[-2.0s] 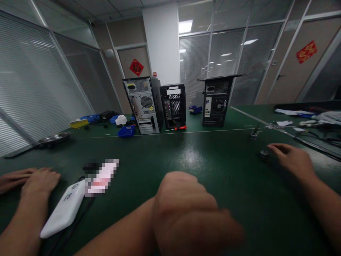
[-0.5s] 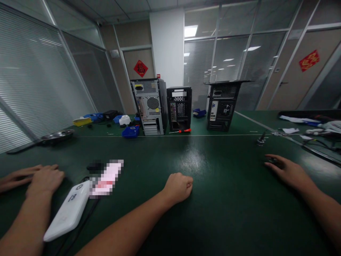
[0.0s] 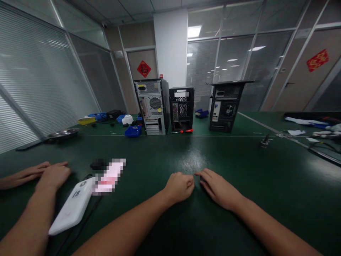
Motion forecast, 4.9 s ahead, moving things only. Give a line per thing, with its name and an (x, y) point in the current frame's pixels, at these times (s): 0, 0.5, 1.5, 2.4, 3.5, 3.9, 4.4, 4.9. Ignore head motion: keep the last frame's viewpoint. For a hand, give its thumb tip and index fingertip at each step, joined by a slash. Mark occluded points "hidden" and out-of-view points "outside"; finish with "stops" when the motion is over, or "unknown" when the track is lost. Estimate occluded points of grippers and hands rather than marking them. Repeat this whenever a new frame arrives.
small shiny metal part: (232, 173) (196, 182) hidden hidden (269, 161) (270, 163) (267, 162) (267, 162)
left hand: (192, 184)/(188, 188) (197, 183)/(194, 184) (196, 187)/(196, 183) (196, 185)/(198, 182) (196, 185)/(198, 184) stops
right hand: (203, 182)/(197, 174) (203, 186)/(194, 176) (203, 187)/(198, 182) (266, 159)/(268, 158) (273, 158)/(277, 157) (270, 158)/(274, 158) (267, 160)/(272, 159) (269, 162)/(270, 159)

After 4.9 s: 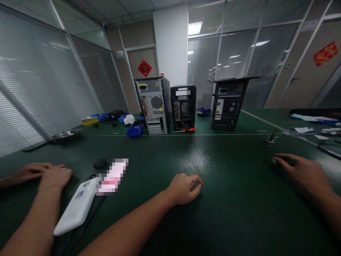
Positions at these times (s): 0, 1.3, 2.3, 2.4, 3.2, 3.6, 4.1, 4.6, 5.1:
small shiny metal part: (274, 161) hidden (208, 174) (213, 172) hidden hidden (277, 163) stops
left hand: (200, 187)/(201, 186) (200, 186)/(201, 185) (199, 180)/(198, 181) (198, 181)/(199, 181) (204, 187)/(200, 188) stops

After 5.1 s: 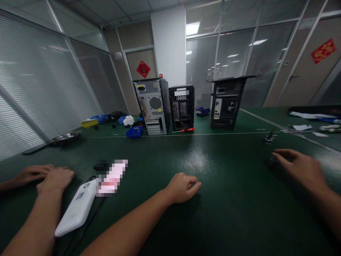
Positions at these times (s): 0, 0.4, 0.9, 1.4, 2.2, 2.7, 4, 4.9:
small shiny metal part: (273, 160) (272, 160) (271, 160) (270, 161) (214, 166) (202, 180) hidden (270, 160)
left hand: (200, 185)/(198, 191) (200, 186)/(198, 191) (200, 185)/(198, 191) (200, 186)/(198, 191) (200, 183)/(198, 185) stops
right hand: (275, 156)/(277, 153) (274, 157)/(277, 156) (272, 159)/(277, 158) (269, 158)/(272, 157) (212, 171)/(208, 164) (207, 183)/(199, 175) (259, 156)/(262, 155) (274, 157)/(277, 155)

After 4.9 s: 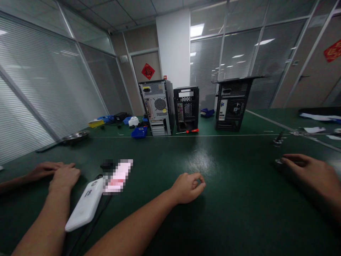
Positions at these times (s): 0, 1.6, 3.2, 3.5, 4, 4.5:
small shiny metal part: (279, 163) (277, 163) hidden hidden hidden (207, 181)
right hand: (284, 160)/(286, 159) (277, 160)/(282, 160) (258, 162)/(256, 153) (207, 182)/(199, 174) (211, 189)/(202, 179) (214, 189)/(206, 182)

